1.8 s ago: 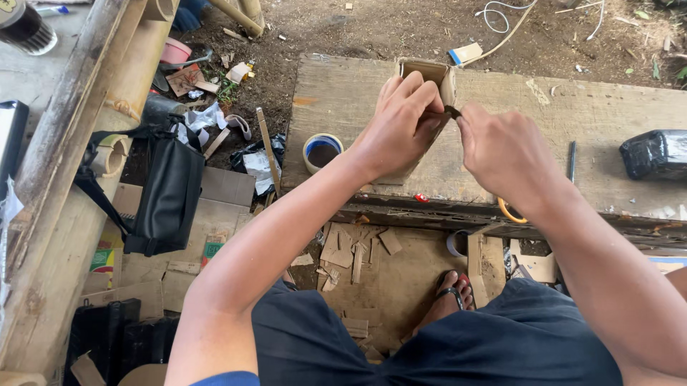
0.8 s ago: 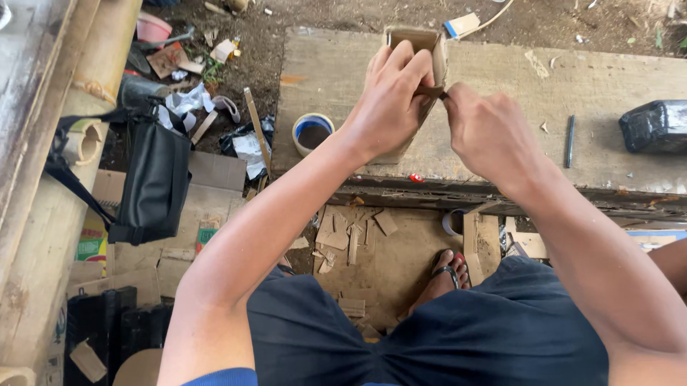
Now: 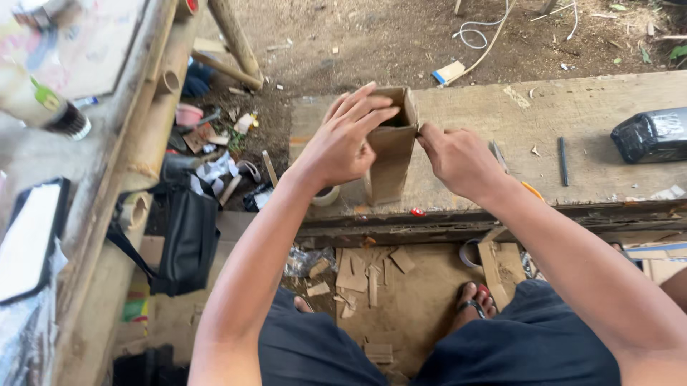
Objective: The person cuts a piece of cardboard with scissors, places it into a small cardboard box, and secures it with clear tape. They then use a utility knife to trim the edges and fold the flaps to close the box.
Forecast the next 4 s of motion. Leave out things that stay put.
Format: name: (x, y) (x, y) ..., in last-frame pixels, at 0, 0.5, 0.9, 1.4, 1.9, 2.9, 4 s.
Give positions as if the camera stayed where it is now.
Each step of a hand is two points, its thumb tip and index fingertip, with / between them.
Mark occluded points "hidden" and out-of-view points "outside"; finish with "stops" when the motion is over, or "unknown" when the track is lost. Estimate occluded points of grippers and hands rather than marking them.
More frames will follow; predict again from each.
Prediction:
tall narrow cardboard box: (391, 142) (390, 133) (392, 134) (400, 131) (406, 126) stops
dark utility knife blade: (418, 133) (441, 117) (411, 122) (423, 121) (426, 113) (433, 116) (433, 117)
left hand: (365, 145)/(395, 109) (393, 140)/(397, 123) (397, 137)/(399, 119) (410, 133)/(407, 126) (419, 126)/(411, 125) (419, 120)/(412, 117) (409, 116)/(400, 116)
right hand: (424, 142)/(431, 140) (452, 132)/(456, 143) (422, 127)/(435, 129) (432, 124)/(445, 129) (433, 118)/(445, 123) (439, 122)/(450, 126) (443, 125)/(452, 137)

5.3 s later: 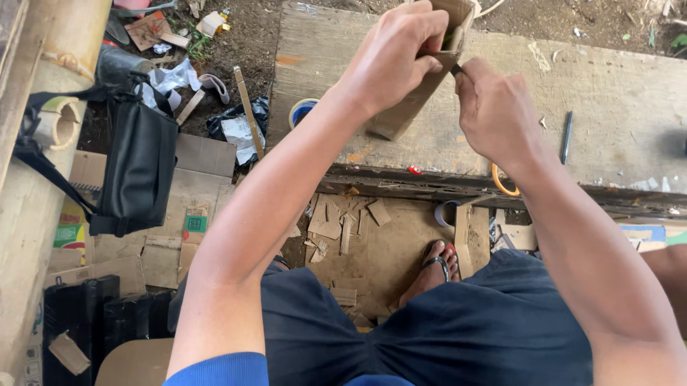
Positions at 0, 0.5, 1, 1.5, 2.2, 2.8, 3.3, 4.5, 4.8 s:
tall narrow cardboard box: (426, 66) (420, 68) (397, 60) (405, 74) (401, 71) (390, 70) (411, 78) (382, 122) (388, 111)
dark utility knife blade: (456, 70) (447, 70) (485, 106) (468, 96) (433, 67) (480, 51) (466, 148) hidden hidden
left hand: (436, 61)/(423, 49) (431, 68)/(418, 54) (412, 52)/(395, 36) (382, 80)/(388, 70) (411, 74)/(411, 64) (382, 61)/(390, 71) (401, 119)/(419, 95) (369, 105)/(340, 122) (369, 92)/(357, 123)
right hand: (460, 76)/(464, 84) (447, 81)/(454, 85) (491, 111)/(496, 121) (473, 104)/(472, 109) (444, 81)/(450, 83) (482, 66)/(473, 81) (468, 54)/(456, 70) (420, 111)/(418, 142) (419, 108)/(453, 75)

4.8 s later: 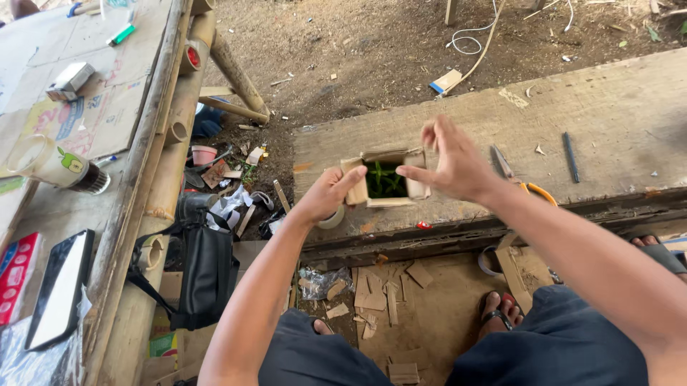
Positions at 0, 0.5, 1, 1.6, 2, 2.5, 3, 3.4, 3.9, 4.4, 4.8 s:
tall narrow cardboard box: (385, 180) (414, 187) (423, 197) (440, 170) (420, 163) (411, 172) (412, 171) (420, 191) (416, 195) (407, 187) (417, 164)
left hand: (364, 170)/(364, 196) (390, 175)/(392, 186) (396, 186)/(400, 181) (423, 179)/(421, 196) (390, 163)/(401, 143) (376, 166)/(394, 145) (389, 206)/(390, 142) (418, 234)/(400, 162) (418, 239)/(401, 159) (415, 213)/(392, 150) (398, 183)/(386, 160)
right hand: (400, 172)/(425, 138) (382, 168)/(405, 155) (395, 150)/(429, 169) (462, 121)/(434, 132) (437, 126)/(418, 135) (439, 143)/(446, 120) (448, 165)/(435, 145) (443, 196)/(430, 162) (448, 189)/(424, 166) (440, 190)/(415, 165) (450, 168)/(427, 142)

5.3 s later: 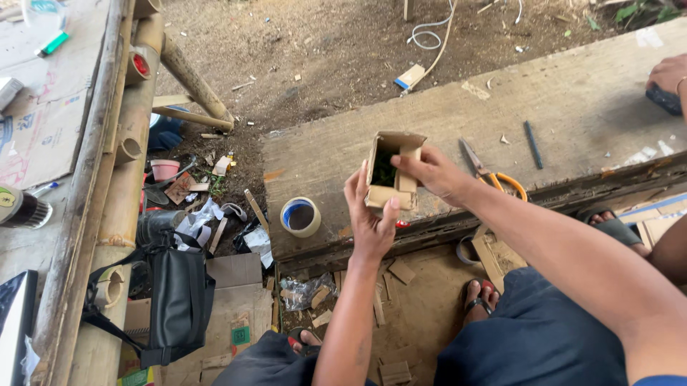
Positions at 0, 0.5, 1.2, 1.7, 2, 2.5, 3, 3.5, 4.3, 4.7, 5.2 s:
tall narrow cardboard box: (393, 172) (384, 160) (378, 157) (372, 162) (380, 170) (382, 174) (373, 165) (380, 165) (401, 168) (438, 165) (407, 150)
left hand: (395, 196)/(366, 162) (386, 195)/(374, 161) (376, 163)/(371, 160) (380, 170)/(343, 126) (335, 163)/(360, 136) (396, 206)/(372, 137) (335, 175)/(340, 146) (361, 181)/(382, 183) (393, 167)/(396, 149) (443, 171)/(417, 126) (387, 148)/(380, 130)
right hand: (396, 160)/(388, 157) (378, 137)/(369, 144) (401, 166)/(386, 127) (382, 151)/(376, 130) (387, 145)/(373, 145) (399, 176)/(378, 147) (412, 164)/(391, 139) (399, 177)/(379, 183) (452, 108)/(412, 148) (451, 121)/(424, 145) (430, 114)/(399, 122)

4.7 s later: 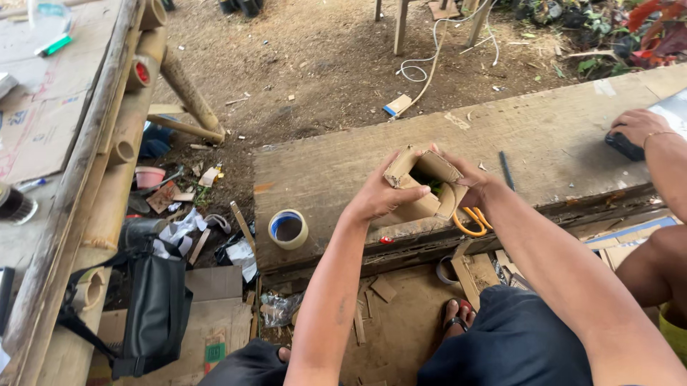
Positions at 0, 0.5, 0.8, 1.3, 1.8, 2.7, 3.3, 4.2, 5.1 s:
tall narrow cardboard box: (422, 186) (394, 170) (392, 169) (396, 171) (384, 172) (381, 162) (385, 161) (386, 178) (387, 183)
left hand: (427, 191)/(404, 148) (376, 166)/(370, 149) (373, 166)/(374, 150) (383, 169)/(386, 168) (372, 163)/(377, 140) (387, 167)/(374, 155) (383, 148)/(376, 154) (387, 187)/(362, 142) (379, 187)/(380, 179)
right hand: (435, 146)/(410, 167) (416, 138)/(387, 144) (420, 166)/(399, 129) (413, 137)/(379, 155) (384, 155)/(378, 147) (383, 139)/(398, 106) (387, 167)/(389, 118) (402, 185)/(388, 151) (390, 159)/(376, 159)

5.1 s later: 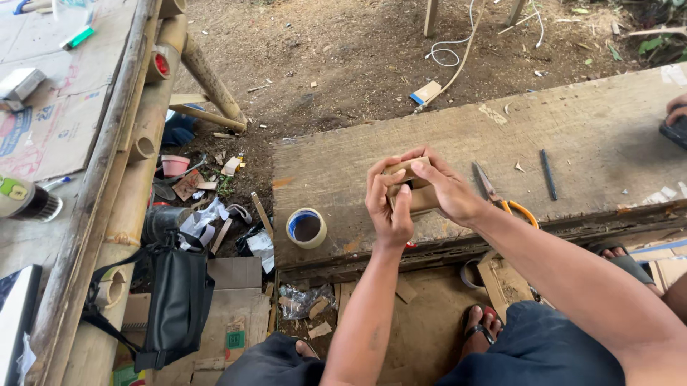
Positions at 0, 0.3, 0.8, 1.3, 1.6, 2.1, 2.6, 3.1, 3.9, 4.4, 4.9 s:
tall narrow cardboard box: (411, 184) (420, 171) (445, 191) (435, 195) (411, 205) (416, 195) (416, 203) (378, 213) (384, 208) (378, 185) (415, 184)
left hand: (402, 188)/(404, 180) (414, 166)/(393, 133) (449, 184)/(447, 149) (436, 198)/(432, 173) (399, 208)/(398, 187) (400, 195)/(394, 187) (395, 168)/(409, 162) (356, 195)/(366, 176) (368, 212)/(374, 188) (356, 166)/(364, 149) (406, 166)/(414, 150)
right hand: (416, 160)/(401, 158) (424, 138)/(414, 142) (447, 147)/(438, 142) (435, 153)/(421, 138) (411, 169)/(403, 156) (429, 184)/(415, 159) (423, 177)/(407, 156) (383, 192)/(368, 177) (382, 190)/(376, 175) (428, 116)/(397, 128) (319, 219)/(337, 243)

